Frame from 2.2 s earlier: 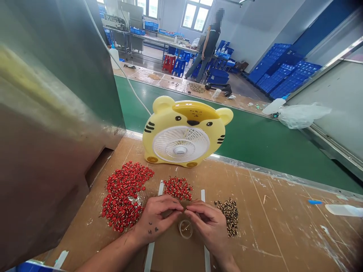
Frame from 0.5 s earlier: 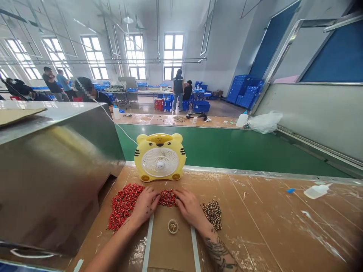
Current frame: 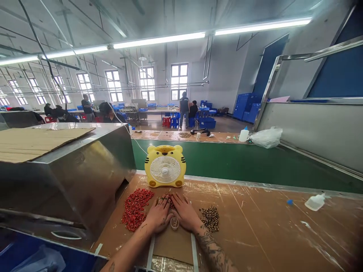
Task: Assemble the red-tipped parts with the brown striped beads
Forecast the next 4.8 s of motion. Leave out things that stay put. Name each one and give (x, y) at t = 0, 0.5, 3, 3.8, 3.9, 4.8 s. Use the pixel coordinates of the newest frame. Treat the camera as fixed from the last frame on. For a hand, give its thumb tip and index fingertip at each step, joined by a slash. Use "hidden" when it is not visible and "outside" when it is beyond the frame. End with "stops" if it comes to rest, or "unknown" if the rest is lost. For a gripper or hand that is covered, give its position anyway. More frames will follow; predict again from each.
left hand: (172, 214)/(171, 200) (164, 218)/(162, 202) (144, 243)/(145, 227) (153, 209)/(152, 216) (153, 210)/(152, 218) (171, 207)/(172, 208)
right hand: (173, 211)/(170, 197) (173, 212)/(170, 197) (175, 209)/(175, 202) (179, 212)/(178, 214) (177, 214)/(177, 216) (174, 216)/(177, 225)

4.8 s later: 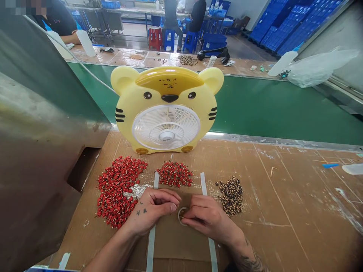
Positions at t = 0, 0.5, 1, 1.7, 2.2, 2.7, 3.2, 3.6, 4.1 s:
thin wooden glue stick: (183, 217) (183, 217) (183, 217) (188, 208) (192, 209) (186, 215) stops
small red-tipped part: (178, 205) (175, 207) (176, 206) (179, 206) (178, 205) (175, 198) stops
left hand: (178, 206)/(179, 205) (177, 211)/(175, 208) (177, 209)/(178, 202) (181, 210)/(181, 206) (181, 206)/(179, 202) (176, 200)/(174, 197) stops
right hand: (184, 220)/(187, 222) (186, 218)/(187, 223) (188, 220)/(189, 224) (196, 210)/(194, 213) (197, 206)/(200, 214) (223, 183)/(218, 184) (215, 183)/(215, 189) (221, 186)/(220, 189) (216, 187)/(213, 183)

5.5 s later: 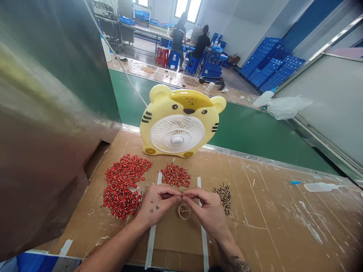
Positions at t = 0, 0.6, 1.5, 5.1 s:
small red-tipped part: (181, 196) (169, 179) hidden hidden
left hand: (180, 197)/(182, 197) (167, 183)/(170, 179) (134, 236)/(137, 230) unknown
right hand: (185, 198)/(182, 197) (185, 175)/(182, 174) (269, 248)/(257, 237) (284, 255)/(273, 263)

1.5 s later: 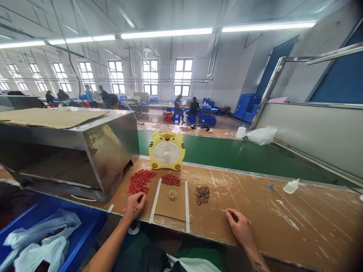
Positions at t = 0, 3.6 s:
right hand: (228, 211)/(226, 212) (235, 213)/(234, 224)

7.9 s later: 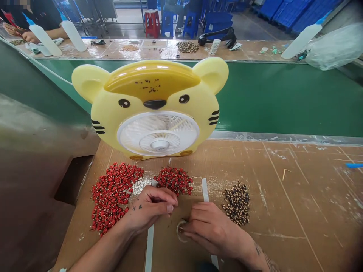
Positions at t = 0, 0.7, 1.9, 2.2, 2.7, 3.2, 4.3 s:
left hand: (175, 207)/(174, 202) (178, 207)/(177, 201) (180, 211)/(181, 207) (178, 209)/(178, 206) (178, 206)/(177, 201) (179, 210)/(179, 205) (179, 211)/(179, 206)
right hand: (187, 230)/(186, 231) (194, 230)/(193, 234) (196, 230)/(197, 229) (228, 190)/(225, 190) (225, 191)/(225, 197) (228, 194)/(223, 196) (220, 190)/(221, 195)

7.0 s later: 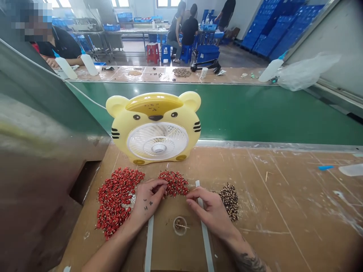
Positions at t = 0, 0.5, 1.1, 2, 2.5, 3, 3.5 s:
thin wooden glue stick: (182, 226) (182, 226) (179, 225) (179, 225) (179, 226) (183, 224) (185, 208)
left hand: (165, 186)/(169, 185) (154, 182)/(159, 180) (139, 186)/(141, 193) (168, 206)/(172, 202) (172, 208)/(172, 204) (175, 208)/(176, 203) (177, 210)/(178, 206)
right hand: (189, 200)/(187, 202) (191, 228)/(190, 221) (183, 226)/(184, 231) (183, 224)/(186, 230) (181, 222)/(186, 229) (189, 221)/(190, 228) (194, 208)/(192, 211)

